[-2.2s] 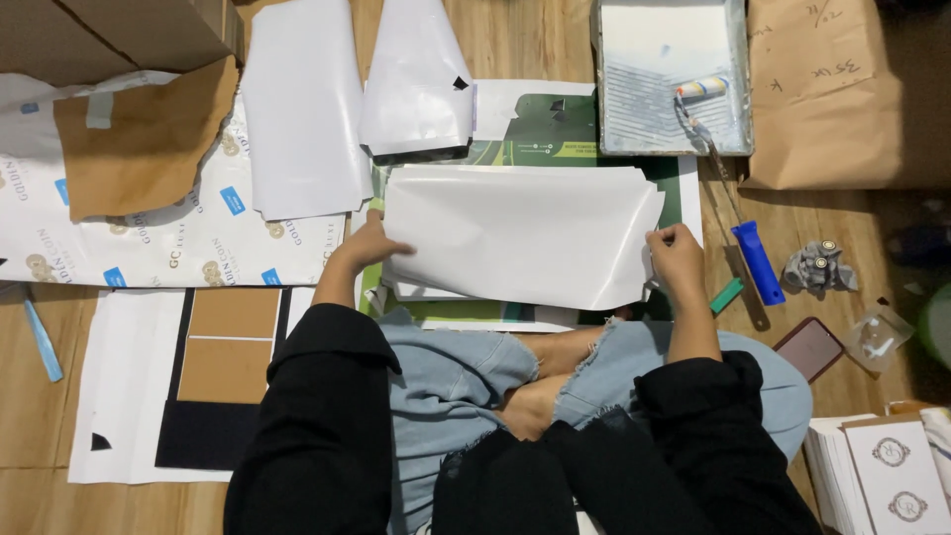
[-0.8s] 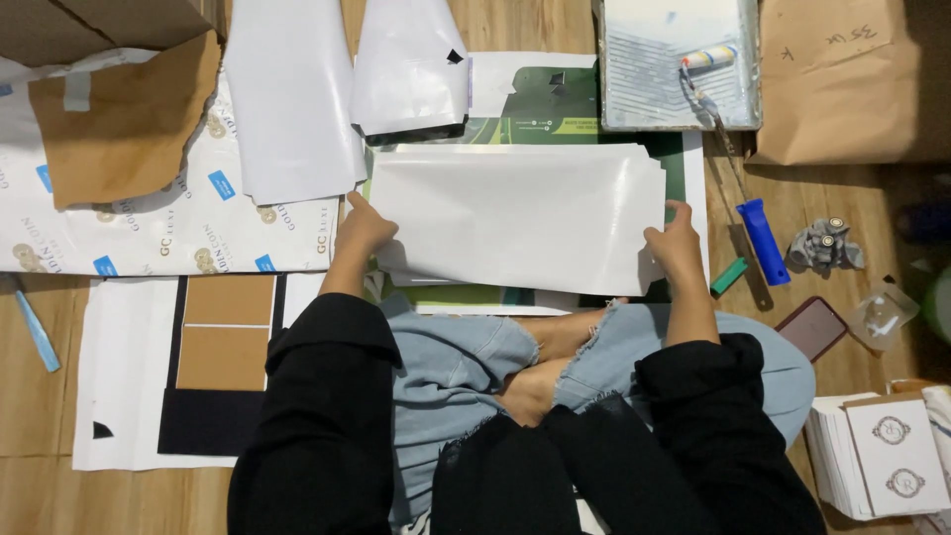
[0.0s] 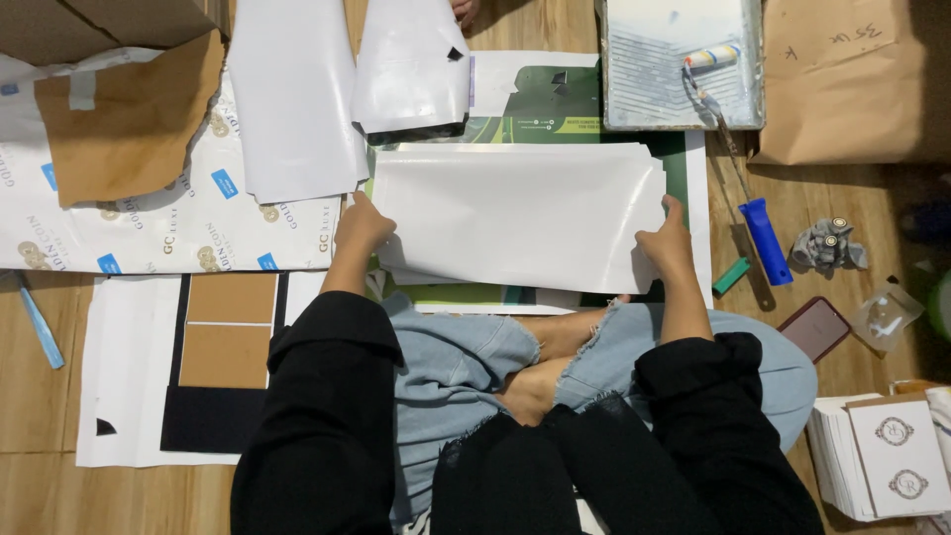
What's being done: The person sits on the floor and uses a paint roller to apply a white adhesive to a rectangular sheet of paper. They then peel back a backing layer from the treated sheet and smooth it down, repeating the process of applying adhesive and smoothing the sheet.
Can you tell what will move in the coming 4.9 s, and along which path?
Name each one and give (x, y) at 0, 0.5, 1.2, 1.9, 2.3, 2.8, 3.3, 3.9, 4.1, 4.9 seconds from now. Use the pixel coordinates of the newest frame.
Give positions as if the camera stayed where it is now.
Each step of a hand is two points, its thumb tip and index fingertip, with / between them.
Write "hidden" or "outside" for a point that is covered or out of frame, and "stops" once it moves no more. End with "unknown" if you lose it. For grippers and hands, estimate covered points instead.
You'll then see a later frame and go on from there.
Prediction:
paint roller with blue handle: (743, 181) (743, 181) (743, 181) (743, 181) (743, 181) (743, 181) (743, 181) (743, 181) (746, 176) (698, 122)
right hand: (640, 243)/(668, 205) (641, 244)/(669, 205) (653, 231)/(676, 181) (654, 236)/(675, 192) (652, 236)/(671, 195) (662, 223)/(678, 174) (657, 229)/(654, 210) (749, 216)/(720, 238) (796, 240)/(750, 241) (685, 177)/(693, 155)

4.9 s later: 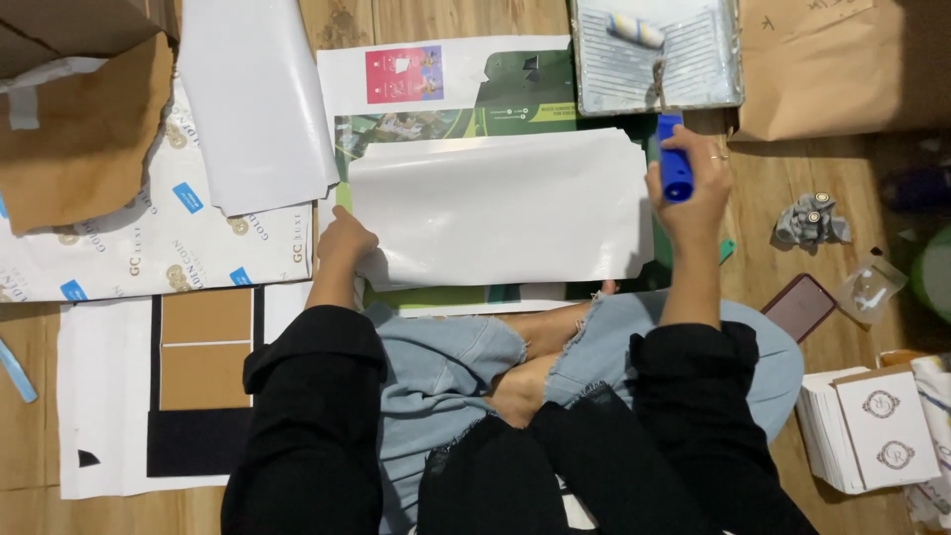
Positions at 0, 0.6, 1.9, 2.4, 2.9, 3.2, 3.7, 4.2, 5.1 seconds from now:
paint roller with blue handle: (666, 113) (725, 30) (629, 144) (623, 140) (659, 120) (734, 199) (613, 202) (626, 193) (592, 219)
left hand: (363, 240)/(334, 210) (367, 240)/(338, 209) (366, 240)/(345, 216) (367, 238)/(346, 212) (370, 236)/(348, 213) (364, 236)/(342, 201) (365, 238)/(349, 208) stops
right hand: (660, 166)/(666, 143) (760, 3)/outside (598, 200)/(610, 191) (590, 197)/(601, 182) (656, 163)/(663, 154) (912, 229)/(870, 204) (690, 140)/(712, 145) (701, 113)/(730, 113) (663, 157)/(680, 163)

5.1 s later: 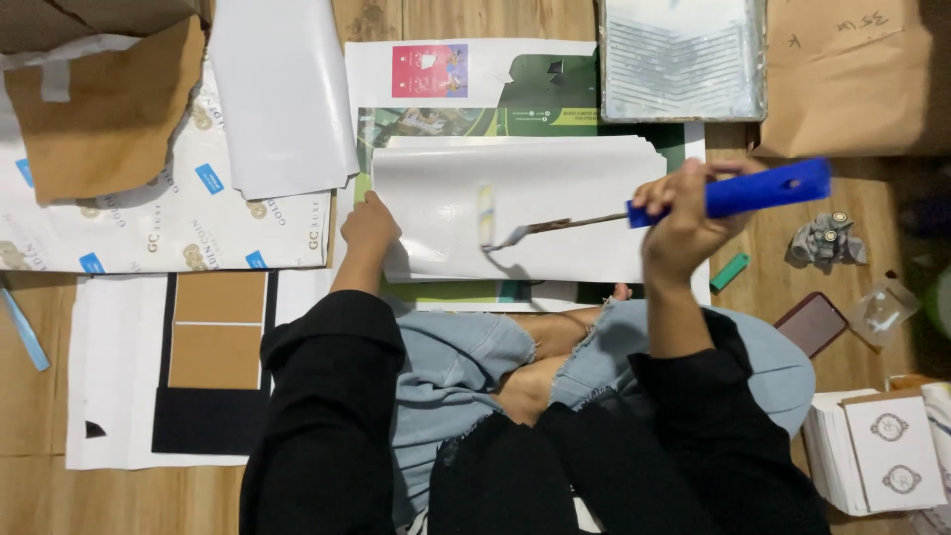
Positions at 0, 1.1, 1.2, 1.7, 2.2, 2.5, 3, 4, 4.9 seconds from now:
paint roller with blue handle: (627, 215) (652, 223) (664, 218) (635, 207) (672, 217) (702, 225) (700, 227) (622, 196) (656, 224)
left hand: (387, 229)/(370, 199) (436, 217)/(427, 187) (408, 211)/(388, 177) (388, 200)/(367, 184) (378, 191)/(371, 168) (375, 215)/(367, 187) (379, 216)/(370, 197) (386, 227)/(367, 195) (390, 222)/(373, 196)
right hand: (695, 163)/(712, 169) (726, 170)/(750, 174) (727, 152)/(756, 155) (685, 137)/(710, 138) (753, 157)/(777, 166) (779, 159)/(811, 163) (783, 166)/(808, 172) (690, 134)/(709, 134) (720, 162)/(744, 164)

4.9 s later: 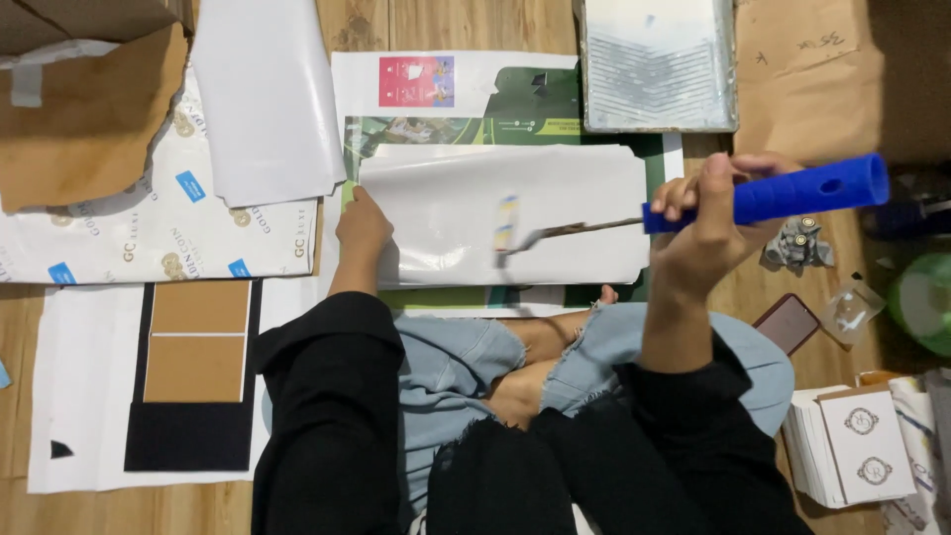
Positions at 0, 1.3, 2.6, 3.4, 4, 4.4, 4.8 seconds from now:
paint roller with blue handle: (645, 220) (628, 228) (698, 169) stops
left hand: (376, 226)/(359, 200) (374, 226)/(360, 204) (369, 221)/(347, 193) (361, 200)/(345, 208) (357, 185)/(355, 161) (373, 213)/(348, 199) (359, 245)/(350, 233)
right hand: (705, 160)/(728, 161) (690, 173)/(700, 192) (636, 194)/(651, 199) (645, 210)/(648, 200) (642, 222)/(646, 197) (643, 232)/(652, 211) (643, 231)/(650, 228)

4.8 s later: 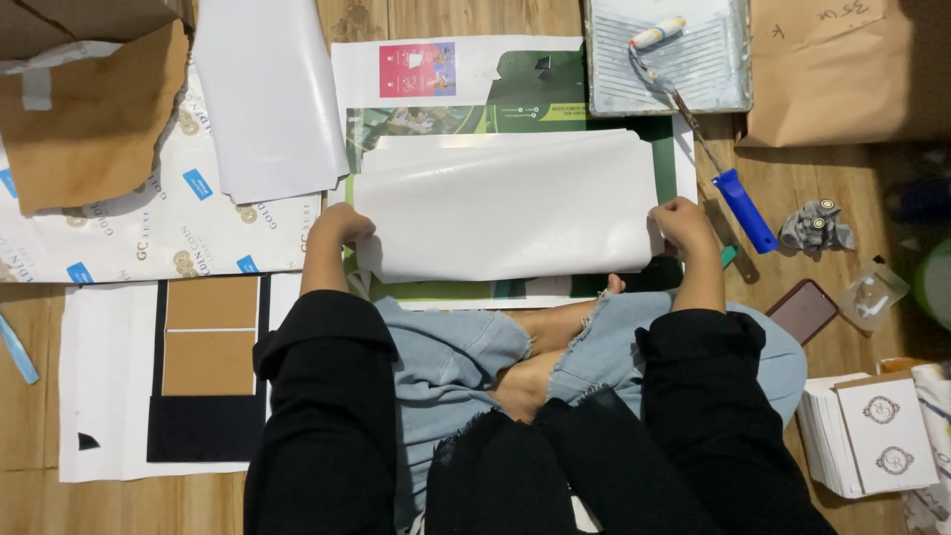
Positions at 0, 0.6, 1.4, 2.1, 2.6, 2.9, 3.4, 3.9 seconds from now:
glossy white rectangular paper sheet: (507, 210) (508, 196) (508, 206) (503, 196) (517, 174) (512, 179) stops
left hand: (363, 238)/(355, 226) (370, 217)/(356, 175) (369, 241)/(354, 211) (365, 214)/(349, 195) (370, 192)/(363, 174) (374, 199)/(356, 178) (384, 195)/(357, 168) (376, 204)/(359, 162)
right hand: (652, 217)/(660, 214) (647, 218)/(660, 186) (632, 234)/(647, 195) (640, 222)/(651, 184) (691, 166)/(682, 171) (682, 182)/(683, 178) (652, 190)/(664, 172) (651, 196)/(660, 173)

